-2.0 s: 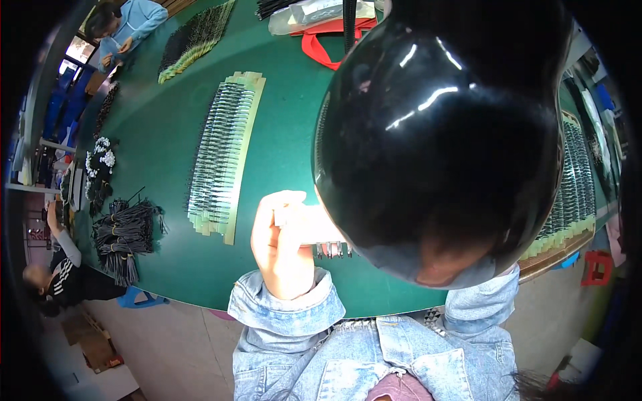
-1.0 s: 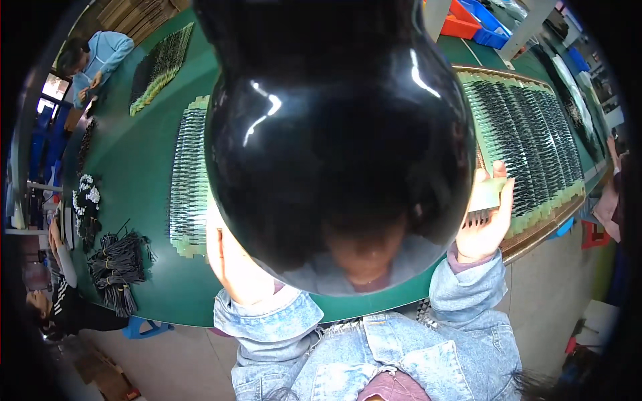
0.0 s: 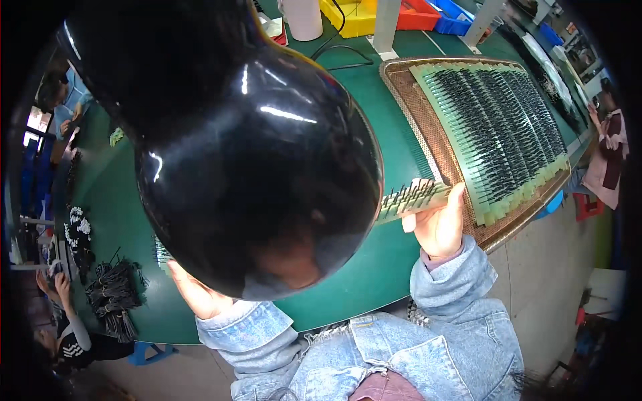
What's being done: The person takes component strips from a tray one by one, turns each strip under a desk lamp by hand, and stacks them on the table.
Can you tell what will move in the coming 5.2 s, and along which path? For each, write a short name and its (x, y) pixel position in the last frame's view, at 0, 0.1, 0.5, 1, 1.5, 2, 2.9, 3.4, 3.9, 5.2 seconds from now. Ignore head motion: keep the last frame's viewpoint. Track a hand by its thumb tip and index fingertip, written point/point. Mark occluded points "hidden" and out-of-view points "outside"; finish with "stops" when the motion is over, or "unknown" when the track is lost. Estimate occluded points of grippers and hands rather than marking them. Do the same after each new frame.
green strip of black components: (387, 209) (386, 211) (381, 217) (403, 214) (279, 248) (330, 264) (168, 203) (182, 201) stops
green strip of black components: hidden hidden hidden hidden hidden hidden (457, 141) (457, 141) (447, 142) (381, 260)
left hand: (173, 264)/(178, 242) (173, 262)/(180, 238) (175, 265)/(184, 242) (176, 262)/(183, 245) (217, 258)/(218, 245) (258, 304)/(267, 293) (194, 250)/(173, 244) (211, 252)/(197, 242) (206, 253)/(196, 243) (276, 259)/(271, 218)
right hand: (466, 181)/(414, 180) (464, 182)/(408, 181) (463, 191)/(399, 181) (466, 194)/(413, 181) (457, 162)/(434, 158) (469, 161)/(432, 167) (470, 212)/(480, 188) (483, 218)/(500, 202) (472, 219)/(481, 208) (511, 267)/(502, 266)

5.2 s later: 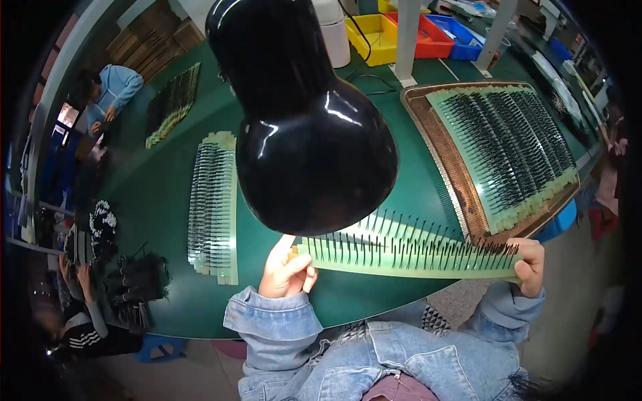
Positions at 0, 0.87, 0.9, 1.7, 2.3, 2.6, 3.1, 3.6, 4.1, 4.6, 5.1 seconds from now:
green strip of black components: (401, 257) (268, 248) (265, 250) (411, 230) (247, 253) (280, 251) (298, 253) (313, 248) (327, 243) (315, 233) (285, 242)
left hand: (308, 253)/(305, 220) (200, 254)/(221, 255) (201, 254)/(221, 253) (202, 254)/(208, 240) (207, 256)/(218, 257) (215, 256)/(227, 252) (220, 261)/(225, 248) (235, 252)/(252, 250) (251, 249)/(265, 247) (259, 239)/(249, 219) (254, 244)/(241, 217)
right hand: (517, 264)/(510, 267) (427, 187)/(413, 182) (426, 189)/(412, 183) (428, 229)/(414, 203) (443, 217)/(422, 197) (453, 193)/(435, 183) (459, 181)/(442, 174) (458, 183)/(451, 165) (453, 192)/(461, 165) (477, 170)/(463, 156) (481, 173)/(467, 159)

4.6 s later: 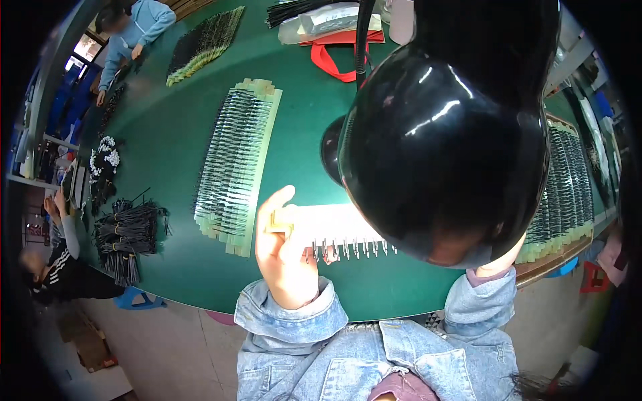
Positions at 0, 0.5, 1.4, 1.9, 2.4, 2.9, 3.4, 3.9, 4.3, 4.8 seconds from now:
green strip of black components: (359, 225) (324, 229) (434, 235) (388, 256) (247, 168) (238, 155) (227, 196) stops
left hand: (296, 222)/(284, 192) (287, 227)/(272, 187) (276, 244)/(301, 235) (295, 295)/(296, 293) (233, 238)/(240, 239) (239, 208)/(229, 205) (233, 202)/(214, 190) (283, 213)/(276, 198) (283, 212)/(279, 200) (285, 214)/(281, 203)
right hand: (524, 199)/(515, 181) (526, 203)/(516, 184) (519, 200)/(503, 201) (483, 198)/(455, 192) (482, 199)/(467, 194) (481, 196)/(470, 192) (478, 223)/(471, 212) (510, 263)/(535, 248) (514, 260)/(534, 246) (519, 254)/(538, 238)

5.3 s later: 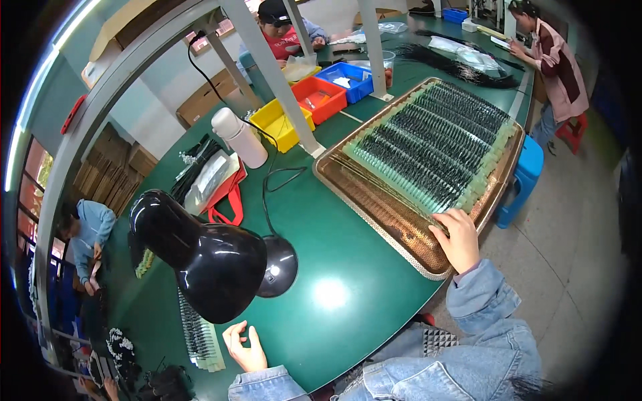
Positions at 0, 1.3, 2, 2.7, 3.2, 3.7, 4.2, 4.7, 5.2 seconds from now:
green strip of black components: (385, 188) (319, 279) (235, 355) (349, 273) (234, 352) (265, 337) (293, 322) (297, 310) (292, 310)
left hand: (253, 331)/(246, 324) (201, 352)/(221, 352) (204, 358)/(212, 348) (199, 353)/(214, 352) (208, 356)/(215, 345) (223, 347)/(229, 340) (228, 343)/(231, 334) (222, 342)/(238, 335) (228, 337)/(221, 317)
right hand: (436, 228)/(439, 219) (341, 236)/(328, 246) (348, 243)/(335, 254) (344, 250)/(335, 260) (350, 239)/(337, 250) (361, 245)/(354, 221) (374, 244)/(369, 213) (373, 226)/(364, 206) (384, 210)/(363, 200)

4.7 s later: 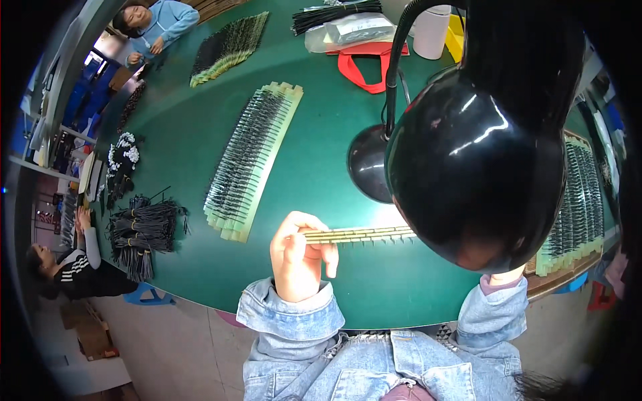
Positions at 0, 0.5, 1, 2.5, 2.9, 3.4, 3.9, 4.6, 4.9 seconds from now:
green strip of black components: (391, 234) (388, 230) (357, 227) (473, 228) (513, 225) (372, 232) (341, 243) (307, 244) (308, 253)
left hand: (298, 231)/(319, 228) (312, 227)/(307, 189) (298, 216)/(291, 183) (262, 221)/(271, 199) (275, 218)/(273, 192) (291, 224)/(286, 195) (318, 275)/(304, 206) (322, 253)/(297, 216) (324, 260)/(306, 217)
right hand: (518, 218)/(519, 192) (538, 216)/(530, 189) (539, 214)/(530, 191) (537, 225)/(520, 199) (536, 219)/(524, 195) (532, 217)/(524, 192) (529, 213)/(517, 194) (501, 211)/(480, 205) (499, 212)/(480, 211)

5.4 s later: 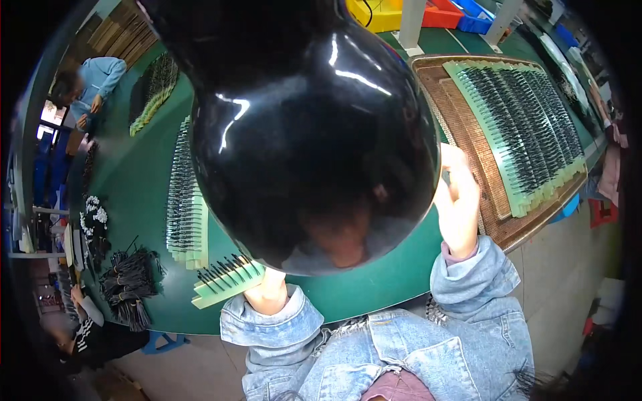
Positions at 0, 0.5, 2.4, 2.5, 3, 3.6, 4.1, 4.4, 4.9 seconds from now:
green strip of black components: (253, 273) (278, 274) (189, 201) (194, 174) (197, 174) (203, 173) (206, 182) stops
left hand: (275, 258)/(252, 234) (290, 254)/(294, 234) (200, 272)/(195, 268) (197, 227)/(190, 223) (202, 213)/(189, 205) (210, 213)/(198, 206) (231, 214)/(221, 207) (252, 225)/(243, 220) (282, 225)/(273, 220)
right hand: (427, 177)/(424, 159) (369, 214)/(373, 203) (350, 247)/(346, 224) (347, 244)/(346, 225) (346, 245)/(344, 228) (353, 243)/(350, 231) (357, 236)/(353, 228) (434, 314)/(431, 306) unknown

